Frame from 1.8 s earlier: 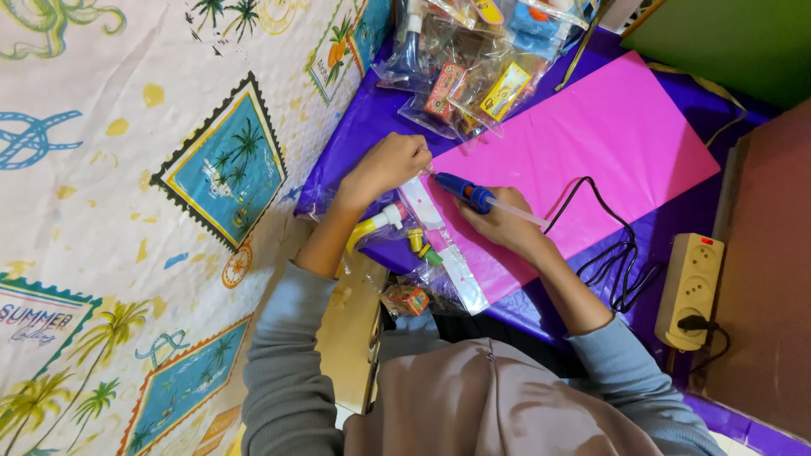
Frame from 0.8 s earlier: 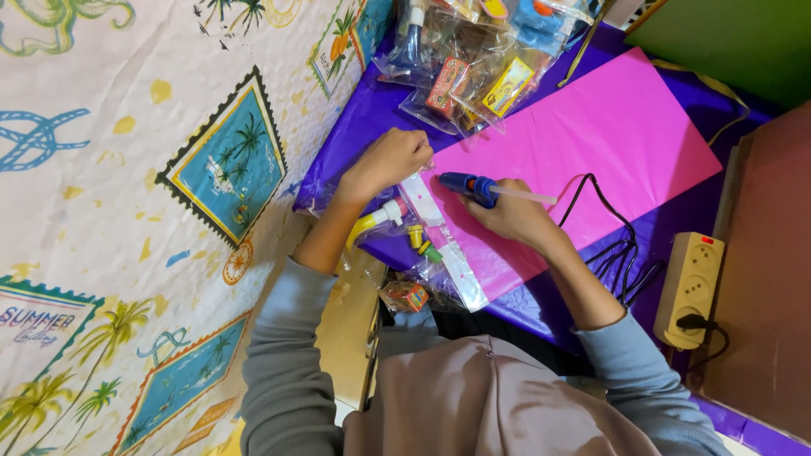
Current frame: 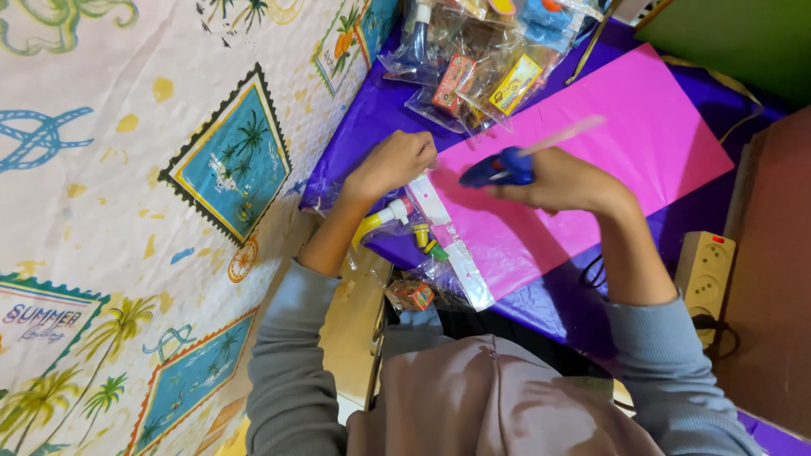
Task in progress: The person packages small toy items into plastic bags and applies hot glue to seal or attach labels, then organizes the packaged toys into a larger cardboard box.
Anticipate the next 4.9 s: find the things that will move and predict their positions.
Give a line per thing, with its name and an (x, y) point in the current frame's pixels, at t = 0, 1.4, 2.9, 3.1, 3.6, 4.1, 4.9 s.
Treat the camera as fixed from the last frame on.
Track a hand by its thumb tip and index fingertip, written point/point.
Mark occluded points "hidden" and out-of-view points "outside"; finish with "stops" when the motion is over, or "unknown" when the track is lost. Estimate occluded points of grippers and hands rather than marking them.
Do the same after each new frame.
blue hot glue gun: (499, 170) (541, 193) (535, 203) (525, 206) (518, 202) (489, 198) (482, 199)
bagged yellow toy trumpet: (376, 220) (361, 223) (361, 222) (361, 222) (359, 224) (354, 217) (352, 215)
left hand: (430, 153)/(426, 165) (439, 198)/(438, 177) (443, 230)/(437, 175) (444, 225)/(438, 183) (446, 200)/(440, 182) (441, 179)/(430, 182) (441, 175)/(430, 179)
right hand: (499, 198)/(510, 192) (526, 203)/(532, 224) (520, 214)/(526, 233) (513, 220)/(517, 240) (505, 219)/(516, 241) (474, 219)/(498, 226) (469, 215)/(487, 224)

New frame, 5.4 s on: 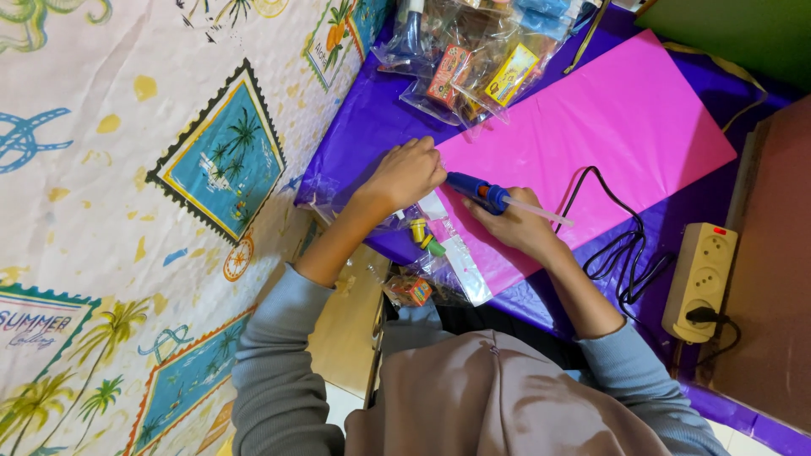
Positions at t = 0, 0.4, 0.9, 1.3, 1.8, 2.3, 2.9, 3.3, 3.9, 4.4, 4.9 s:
blue hot glue gun: (480, 191) (480, 192) (481, 195) (482, 197) (480, 178) (562, 183) (587, 184) (591, 187) (596, 178) (577, 182) (521, 200)
left hand: (439, 167)/(429, 172) (439, 167)/(430, 171) (439, 166)/(429, 169) (439, 167)/(429, 170) (441, 167)/(431, 171) (448, 178)/(439, 178) (449, 192)/(439, 178) (450, 196)/(438, 178) (444, 196)/(438, 183) (446, 197)/(437, 183) (453, 204)/(442, 184)
right hand: (462, 205)/(485, 219) (468, 205)/(489, 219) (468, 208)/(493, 222) (470, 213)/(492, 225) (471, 198)/(493, 203) (549, 200)/(546, 212) (580, 196)/(570, 197) (580, 197)/(566, 206) (567, 216)/(564, 201) (552, 209)/(551, 216) (512, 222)/(527, 204)

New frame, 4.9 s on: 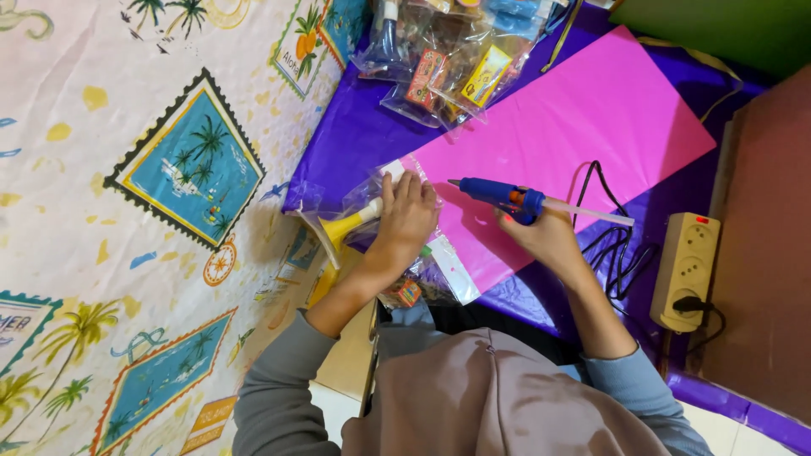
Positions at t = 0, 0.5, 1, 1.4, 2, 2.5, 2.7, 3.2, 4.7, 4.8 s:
blue hot glue gun: (504, 198) (500, 199) (476, 205) (473, 203) (473, 203) (474, 204) (474, 204) (476, 205) (506, 207) (507, 207)
left hand: (439, 205)/(427, 185) (434, 194)/(427, 192) (426, 182)/(418, 182) (425, 182)/(418, 183) (426, 182)/(418, 184) (427, 181)/(419, 182) (427, 179)/(419, 182) (426, 179)/(417, 181) (443, 219)/(431, 190) (442, 221)/(429, 188)
right hand: (496, 220)/(510, 201) (491, 222)/(505, 205) (470, 224)/(480, 209) (471, 222)/(480, 211) (471, 222)/(482, 213) (469, 222)/(483, 213) (469, 223)/(483, 213) (472, 226)/(484, 215) (503, 231)/(518, 224) (504, 233)/(520, 223)

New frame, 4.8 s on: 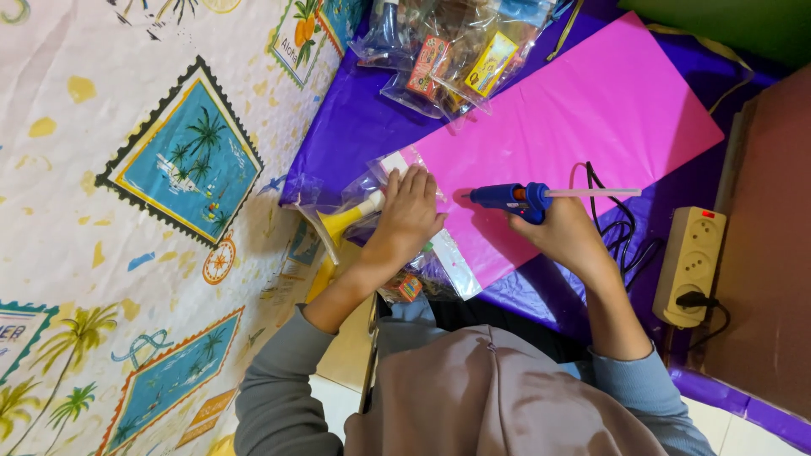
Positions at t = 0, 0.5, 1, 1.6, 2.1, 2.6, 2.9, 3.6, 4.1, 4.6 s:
blue hot glue gun: (512, 198) (515, 196) (520, 197) (504, 203) (489, 203) (486, 206) (486, 206) (487, 207) (486, 206) (482, 200)
left hand: (445, 212)/(431, 179) (442, 199)/(435, 185) (440, 190)/(440, 190) stops
right hand: (509, 224)/(525, 214) (506, 219)/(523, 210) (509, 216)/(523, 208) (496, 225)/(515, 219) (483, 225)/(499, 211) (478, 225)/(492, 218) (480, 226)/(495, 220) (481, 228)/(499, 222) (484, 228)/(503, 227) (486, 226)/(507, 225)

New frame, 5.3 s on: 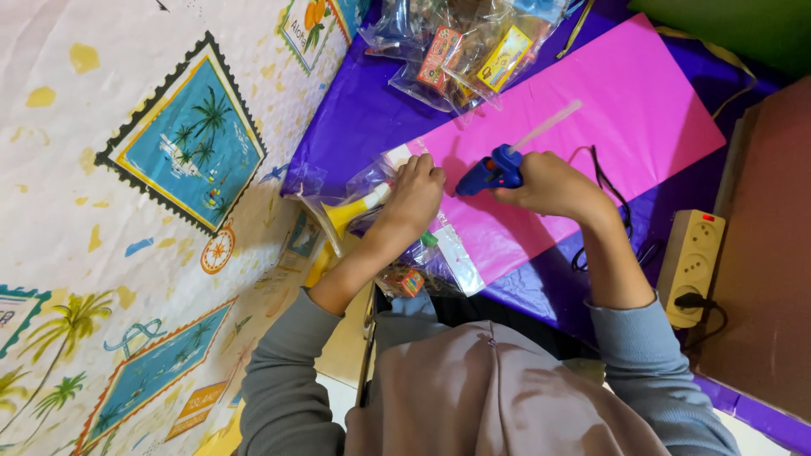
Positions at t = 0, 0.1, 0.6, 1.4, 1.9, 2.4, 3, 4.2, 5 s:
blue hot glue gun: (492, 172) (500, 175) (541, 196) (569, 224) (560, 237) (509, 228) (493, 226) (571, 215) (587, 221)
left hand: (440, 180)/(437, 181) (440, 181)/(438, 181) (441, 189)/(446, 190) (441, 218)/(446, 198) (445, 196)/(446, 197) (444, 189)/(444, 193) (446, 193)/(442, 193) (441, 213)/(445, 195) (425, 173)/(429, 160)
right hand: (497, 197)/(525, 203) (502, 201)/(535, 207) (550, 230)/(548, 205) (596, 250)/(581, 216) (552, 266)/(553, 238) (513, 253)/(512, 232) (492, 250)/(498, 227) (607, 242)/(584, 205) (477, 224)/(452, 195)

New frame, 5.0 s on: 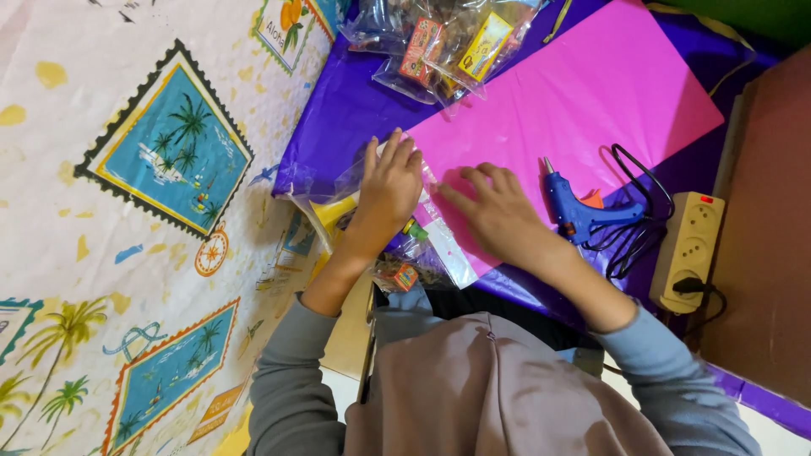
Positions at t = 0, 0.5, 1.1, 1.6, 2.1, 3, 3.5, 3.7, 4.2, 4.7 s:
bagged yellow toy trumpet: (340, 209) (339, 205) (336, 205) (343, 204) (350, 196) (359, 193) (359, 193) (359, 193) hidden hidden
left hand: (415, 167)/(419, 154) (411, 158)/(420, 148) (405, 156)/(414, 143) (427, 157)/(425, 149) (436, 147)/(434, 143) (589, 235)/(608, 188) (725, 274)/outside (734, 298)/outside (717, 309)/outside (728, 302)/(806, 296)
right hand: (470, 217)/(442, 188) (449, 215)/(437, 189) (448, 196)/(432, 182) (453, 202)/(434, 177) (467, 215)/(453, 185) (572, 293)/(578, 246) (725, 365)/(760, 304) outside (798, 393)/(784, 381) (810, 331)/outside

